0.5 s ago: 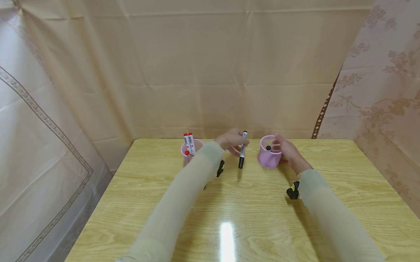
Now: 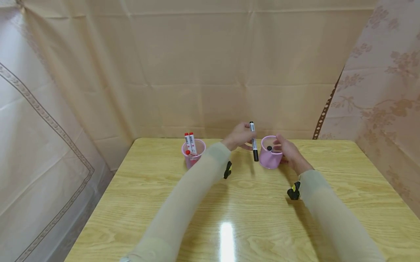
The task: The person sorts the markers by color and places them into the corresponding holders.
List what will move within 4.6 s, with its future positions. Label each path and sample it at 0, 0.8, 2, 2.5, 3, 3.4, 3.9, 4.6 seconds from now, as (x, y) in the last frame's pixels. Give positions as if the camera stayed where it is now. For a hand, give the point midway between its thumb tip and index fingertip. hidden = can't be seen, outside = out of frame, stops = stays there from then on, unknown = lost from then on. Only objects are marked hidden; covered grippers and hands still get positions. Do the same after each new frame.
white marker with black cap: (254, 141) (259, 130) (256, 129) (259, 131) (260, 132) (262, 133) (263, 135) (264, 136)
left hand: (255, 131) (255, 119) (254, 119) (256, 120) (258, 121) (260, 123) (260, 125) (262, 127)

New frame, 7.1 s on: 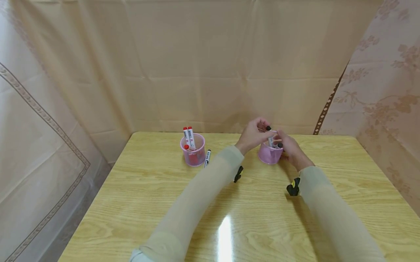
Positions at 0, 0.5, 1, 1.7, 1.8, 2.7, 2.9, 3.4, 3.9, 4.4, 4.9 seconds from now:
left hand: (273, 130) (274, 140) (278, 146) (276, 147) (276, 147) (275, 146) (274, 145) (272, 142) (260, 149) (236, 149) (223, 154)

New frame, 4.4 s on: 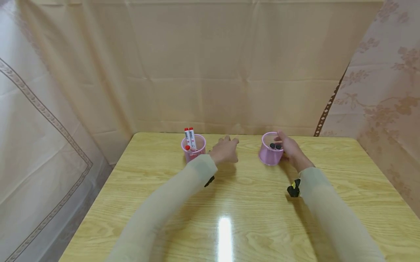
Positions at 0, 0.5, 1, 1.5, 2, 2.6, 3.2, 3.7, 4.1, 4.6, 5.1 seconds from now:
white marker with black cap: hidden hidden hidden hidden (210, 173) (211, 172) (210, 172) (211, 172) (211, 171) (213, 171) (217, 165)
left hand: (237, 150) (224, 155) (218, 161) (219, 162) (217, 165) (218, 165) (218, 165) (218, 165) (220, 164) (219, 167) (224, 159)

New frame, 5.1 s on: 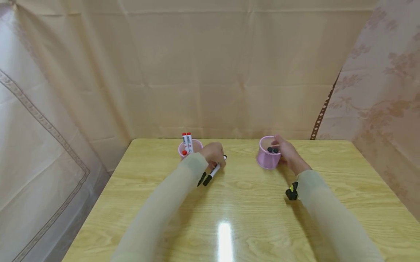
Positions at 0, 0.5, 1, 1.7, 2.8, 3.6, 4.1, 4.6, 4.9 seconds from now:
white marker with black cap: (215, 170) (219, 166) (220, 163) (226, 160) (249, 148) (256, 145) (258, 142) (262, 138) (259, 132)
left hand: (223, 164) (228, 160) (230, 156) (236, 151) (257, 136) (261, 134) (262, 130) (263, 125) (257, 119)

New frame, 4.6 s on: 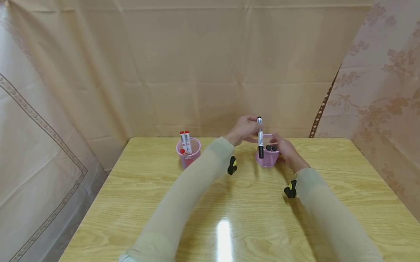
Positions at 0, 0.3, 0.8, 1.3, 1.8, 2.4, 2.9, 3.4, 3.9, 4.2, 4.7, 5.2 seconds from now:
white marker with black cap: (261, 137) (258, 130) (255, 126) (258, 131) (258, 133) (260, 138) (262, 140) (261, 142) (262, 144) stops
left hand: (262, 124) (256, 117) (251, 114) (255, 118) (256, 120) (260, 127) (263, 129) (262, 133) (266, 136) (264, 139) (265, 141) (265, 143)

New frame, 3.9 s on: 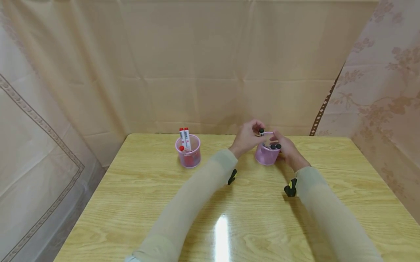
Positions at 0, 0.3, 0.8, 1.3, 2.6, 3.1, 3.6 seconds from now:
left hand: (267, 133) (265, 137) (266, 139) (266, 141) (266, 140) (266, 143) (268, 144)

